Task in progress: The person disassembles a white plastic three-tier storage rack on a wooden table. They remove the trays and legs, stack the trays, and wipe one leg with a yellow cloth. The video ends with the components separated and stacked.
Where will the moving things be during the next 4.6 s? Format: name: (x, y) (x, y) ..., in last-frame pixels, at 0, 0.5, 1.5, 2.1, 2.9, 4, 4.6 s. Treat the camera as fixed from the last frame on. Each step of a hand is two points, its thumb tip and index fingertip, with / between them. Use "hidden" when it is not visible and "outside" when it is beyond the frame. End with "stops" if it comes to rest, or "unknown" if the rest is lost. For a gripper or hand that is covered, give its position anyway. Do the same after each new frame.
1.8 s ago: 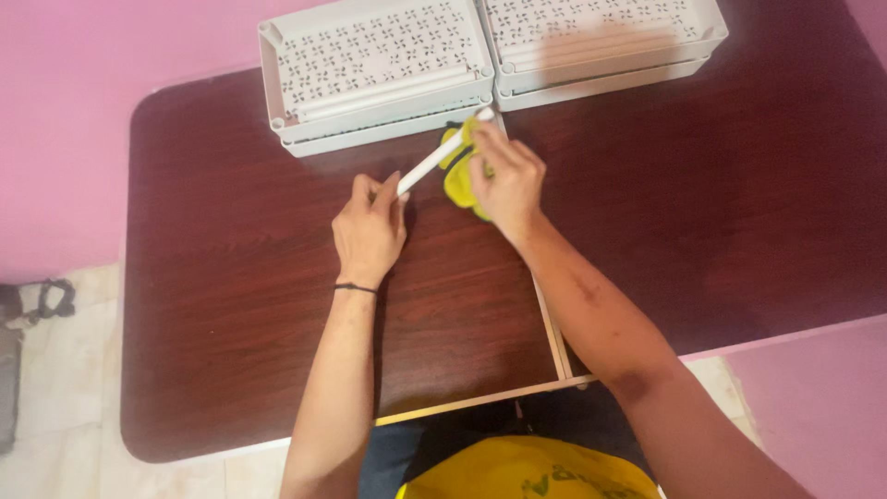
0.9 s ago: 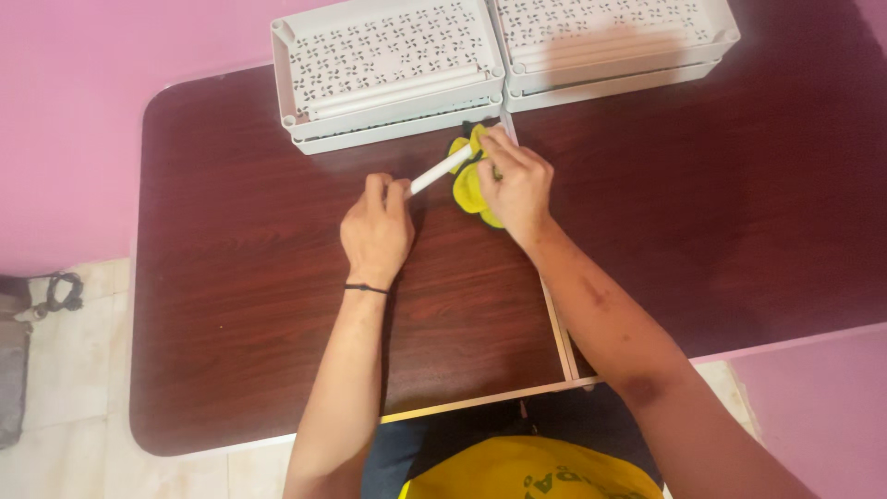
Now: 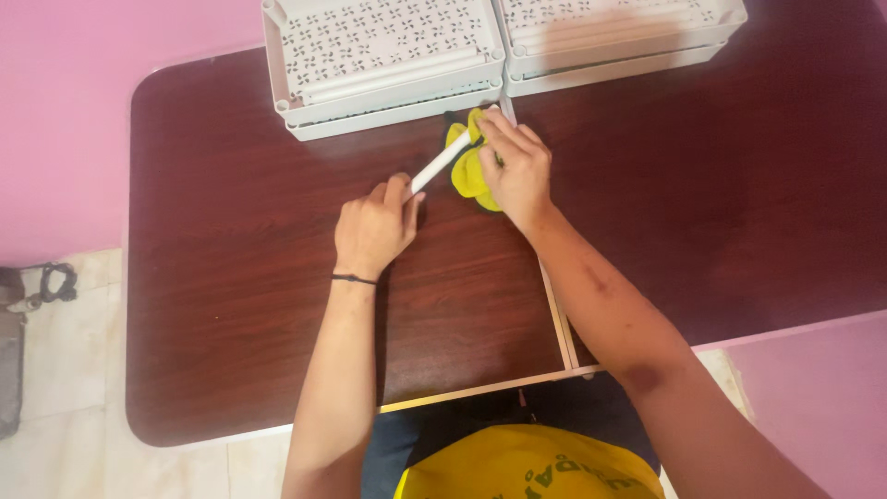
yellow cloth: (470, 164) (463, 173) (460, 170) (459, 170) (452, 166) (435, 192) (436, 194)
left hand: (417, 193)/(404, 187) (427, 204)/(404, 196) (424, 200)/(410, 201) (420, 196)/(402, 206) (416, 193)/(403, 201) (417, 193)/(401, 200) (411, 193)/(402, 184)
right hand: (486, 145)/(478, 122) (473, 160)/(464, 143) (477, 159)/(460, 135) (472, 151)/(459, 127) (465, 148)/(452, 125) (443, 168)/(431, 157) (442, 178)/(428, 160)

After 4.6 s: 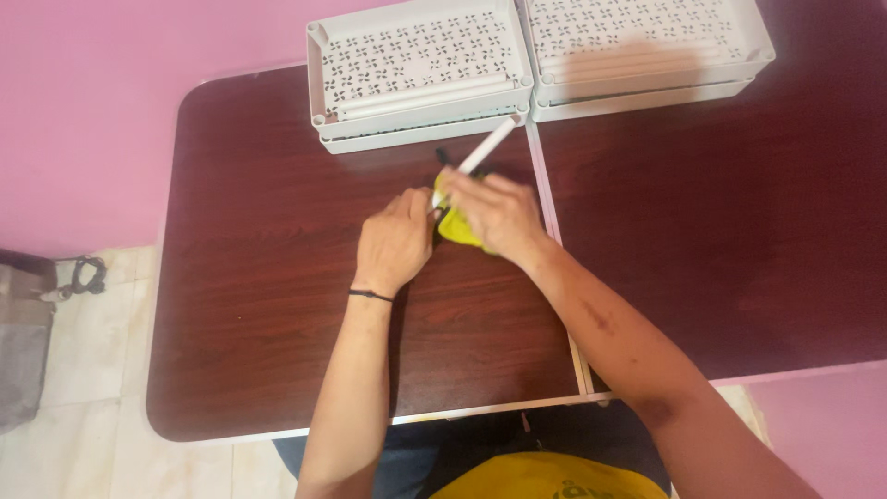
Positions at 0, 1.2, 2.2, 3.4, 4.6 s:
yellow cloth: (459, 211) (483, 188) (467, 203) (482, 178) (449, 214)
right hand: (465, 195)/(453, 178) (472, 187)/(462, 177) (461, 196)/(443, 186) (490, 168)/(479, 152) (456, 199)/(441, 189)

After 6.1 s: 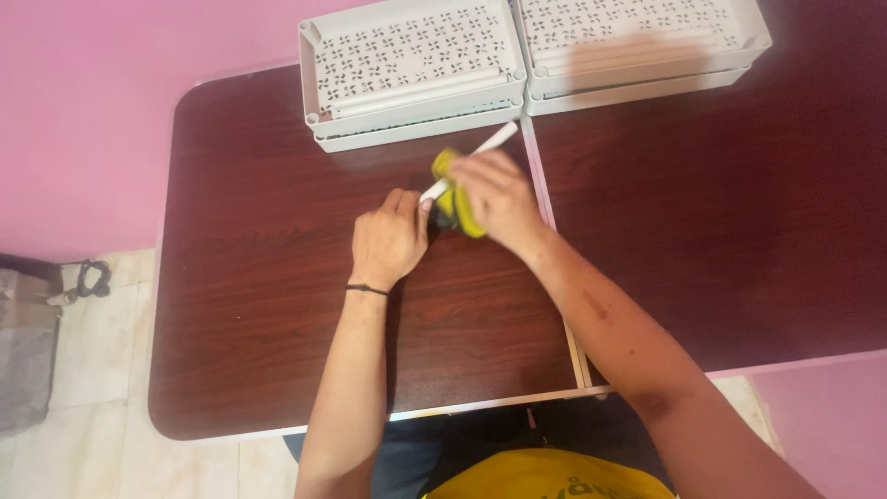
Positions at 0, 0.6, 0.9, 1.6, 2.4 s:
yellow cloth: (459, 197) (482, 168) (465, 189) (483, 180) (490, 164)
right hand: (466, 175)/(452, 171) (490, 157)/(480, 145) (471, 169)/(461, 158) (485, 161)/(477, 153) (500, 146)/(486, 137)

